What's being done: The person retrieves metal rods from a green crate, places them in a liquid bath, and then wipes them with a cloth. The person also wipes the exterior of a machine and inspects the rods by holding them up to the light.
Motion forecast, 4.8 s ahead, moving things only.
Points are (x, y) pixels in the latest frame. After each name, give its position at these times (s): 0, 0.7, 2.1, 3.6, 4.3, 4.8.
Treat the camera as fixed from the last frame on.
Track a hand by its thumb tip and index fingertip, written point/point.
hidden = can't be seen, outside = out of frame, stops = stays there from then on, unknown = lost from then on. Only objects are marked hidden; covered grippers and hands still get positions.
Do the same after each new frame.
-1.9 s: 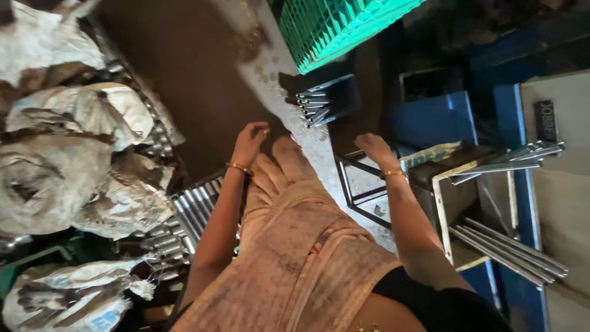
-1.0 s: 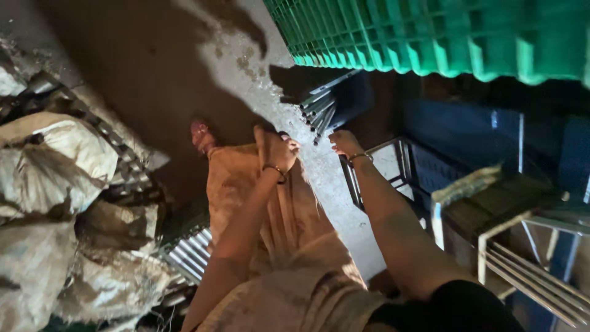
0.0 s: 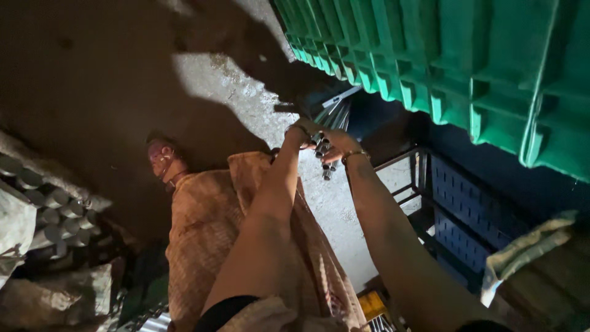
bundle of steel tubes: (332, 143) (353, 130) (332, 157) outside outside outside
bundle of steel tubes: (324, 127) (335, 121) (297, 152) hidden outside outside
left hand: (340, 131)/(322, 137) (360, 108)/(358, 112) (302, 198)/(296, 202) unknown
right hand: (318, 126)/(320, 140) (342, 114)/(341, 118) (322, 185)/(325, 161) outside outside outside

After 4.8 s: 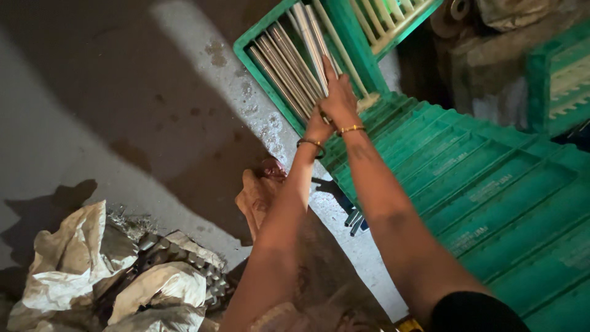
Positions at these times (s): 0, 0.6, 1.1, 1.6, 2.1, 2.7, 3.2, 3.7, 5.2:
bundle of steel tubes: (315, 51) (319, 45) (317, 65) (317, 65) hidden hidden hidden hidden hidden
few steel tubes: hidden hidden hidden hidden (358, 239) (358, 239) (353, 226) (359, 239) (335, 66)
few steel tubes: hidden hidden hidden hidden hidden (351, 220) (351, 220) (351, 220) (260, 157)
left hand: (355, 110)/(338, 84) (335, 85)/(318, 56) (331, 111)/(325, 85) (307, 134)/(299, 110) (340, 234)/(343, 217) (351, 254)/(355, 243) (356, 228)/(351, 217) (357, 240)/(352, 226) (280, 174)/(276, 165)
right hand: (319, 103)/(325, 49) (319, 99)/(317, 57) (320, 83)/(304, 49) (309, 119)/(315, 101) (329, 224)/(330, 215) (348, 234)/(350, 230) (354, 212)/(348, 213) (360, 227)/(354, 229) (334, 101)/(346, 88)

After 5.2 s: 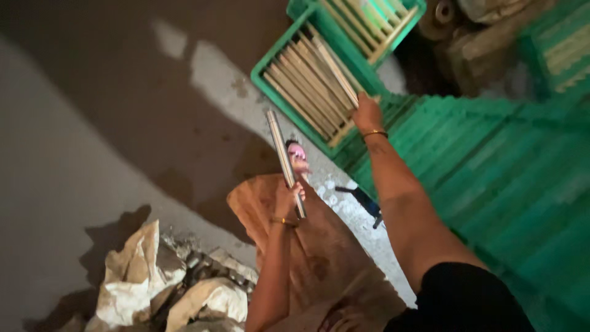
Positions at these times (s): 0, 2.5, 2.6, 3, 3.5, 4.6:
green crate with slatted rack: (369, 23) (369, 23) (369, 23) outside outside (340, 75)
left hand: (302, 172)/(298, 165) (326, 39)/(325, 7) (326, 39)/(325, 6) (326, 42)/(324, 11) (328, 38)/(325, 7) (282, 70)/(281, 43)

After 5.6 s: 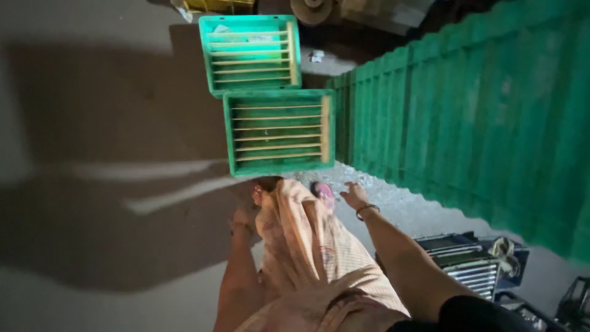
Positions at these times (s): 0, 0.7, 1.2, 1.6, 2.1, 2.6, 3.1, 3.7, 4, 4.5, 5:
left hand: (259, 202)/(245, 193) (313, 226)/(310, 217) (398, 240)/(394, 229) (448, 227)/(443, 217) outside outside outside outside outside outside outside
right hand: (334, 189)/(341, 177) (404, 236)/(403, 226) (507, 285)/(502, 275) (532, 241)/(525, 227) outside outside outside outside outside outside outside

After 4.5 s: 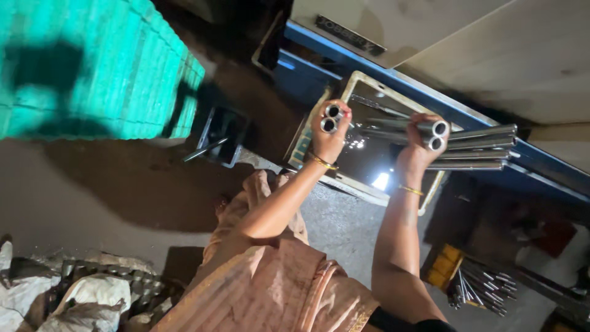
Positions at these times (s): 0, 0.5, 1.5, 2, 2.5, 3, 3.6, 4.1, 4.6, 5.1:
pair of hollow steel tubes: (332, 119) (268, 135) (188, 139) (202, 145) (206, 149) stops
pair of hollow steel tubes: (426, 134) (394, 165) (221, 146) (216, 159) (218, 164) (219, 157) stops
pair of hollow steel tubes: (479, 137) (479, 137) (479, 137) (479, 137) (479, 137) (479, 137) (479, 137) (479, 137) (479, 137) (455, 134)
pair of hollow steel tubes: (475, 160) (475, 160) (475, 160) (475, 160) (475, 160) (475, 160) (475, 160) (475, 160) (475, 160) (455, 153)
left hand: (350, 113)/(345, 109) (282, 126)/(275, 123) (196, 127)/(190, 126) (206, 143)/(196, 137) (199, 157)/(190, 152) (202, 164)/(201, 167) (195, 174)/(186, 172) (256, 167)/(255, 158) (396, 183)/(401, 173) (456, 149)/(472, 113)
right hand: (407, 122)/(425, 119) (376, 152)/(399, 153) (216, 148)/(214, 140) (210, 167)/(208, 158) (215, 177)/(208, 171) (214, 173)/(206, 168) (228, 183)/(228, 160) (256, 180)/(256, 170) (426, 174)/(448, 169) (451, 152)/(478, 142)

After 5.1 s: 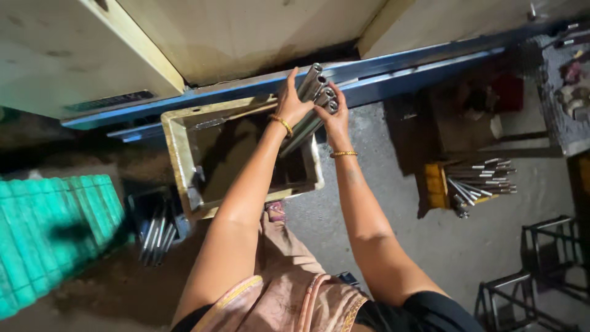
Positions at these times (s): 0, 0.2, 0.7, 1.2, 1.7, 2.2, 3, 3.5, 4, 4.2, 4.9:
pair of hollow steel tubes: (309, 88) (314, 82) (275, 128) (243, 166) (235, 178) (225, 189) (214, 200) (171, 240) (60, 328) (52, 323) (112, 270)
pair of hollow steel tubes: (323, 103) (328, 103) (317, 124) (300, 142) (278, 151) (264, 156) (249, 168) (208, 199) (101, 269) (95, 268) (149, 228)
left hand: (316, 101)/(300, 63) (324, 94)/(315, 64) (287, 127)/(277, 118) (260, 162)/(248, 151) (253, 170)/(238, 162) (244, 177)/(227, 171) (234, 188)/(215, 182) (193, 222)/(169, 218) (93, 293)/(57, 302) (84, 290)/(54, 299) (130, 256)/(117, 259)
right hand: (313, 107)/(329, 82) (313, 107)/(322, 89) (302, 131)/(305, 121) (286, 150)/(287, 136) (262, 155)/(262, 144) (246, 159)/(248, 149) (232, 174)/(233, 162) (189, 202)/(191, 189) (90, 275)/(82, 262) (91, 276)/(79, 265) (145, 235)/(139, 230)

